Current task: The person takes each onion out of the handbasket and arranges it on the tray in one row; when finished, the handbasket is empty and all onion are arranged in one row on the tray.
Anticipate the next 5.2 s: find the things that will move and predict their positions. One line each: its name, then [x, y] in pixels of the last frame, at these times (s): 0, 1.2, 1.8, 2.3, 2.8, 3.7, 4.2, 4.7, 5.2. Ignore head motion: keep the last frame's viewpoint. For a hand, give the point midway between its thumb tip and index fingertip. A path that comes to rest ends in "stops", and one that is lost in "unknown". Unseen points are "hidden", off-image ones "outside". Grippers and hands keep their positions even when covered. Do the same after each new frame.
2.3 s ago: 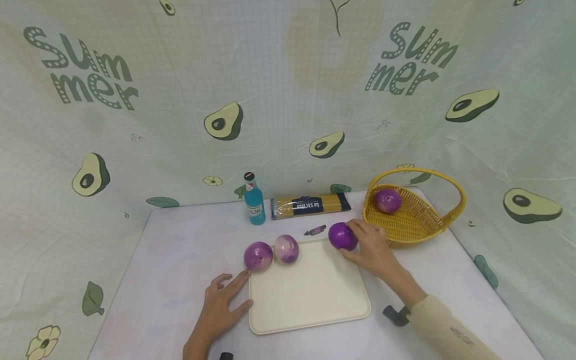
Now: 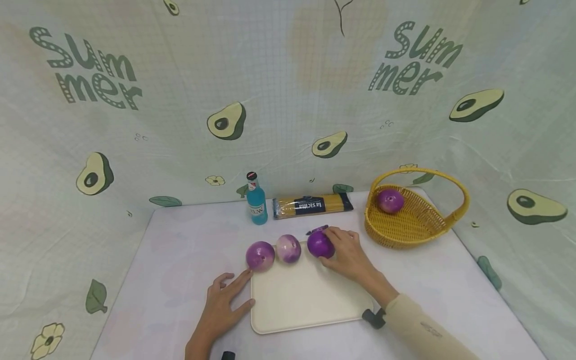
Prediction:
right hand: [324, 248] [316, 250] [315, 250] [325, 243] [348, 232] [376, 216] [386, 211] [394, 205] [396, 202]

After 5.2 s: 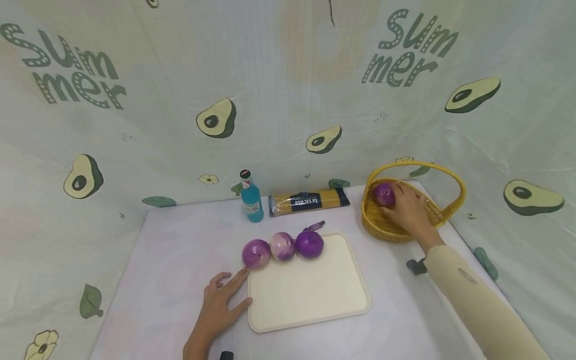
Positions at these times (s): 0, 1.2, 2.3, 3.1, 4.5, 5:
magenta onion with pale streaks: [385, 195] [386, 194] [388, 196] [391, 205] [382, 213] [376, 215]
right hand: [392, 197] [393, 195] [396, 195] [399, 204] [391, 215] [383, 219]

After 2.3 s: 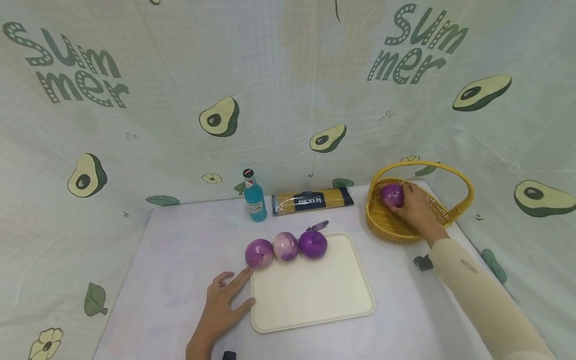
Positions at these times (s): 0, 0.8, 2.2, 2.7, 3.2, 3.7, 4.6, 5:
magenta onion with pale streaks: [393, 196] [397, 205] [387, 213] [381, 216] [370, 220] [360, 228] [351, 233] [349, 236]
right hand: [401, 195] [405, 204] [397, 216] [388, 219] [378, 225] [367, 231] [358, 237] [356, 239]

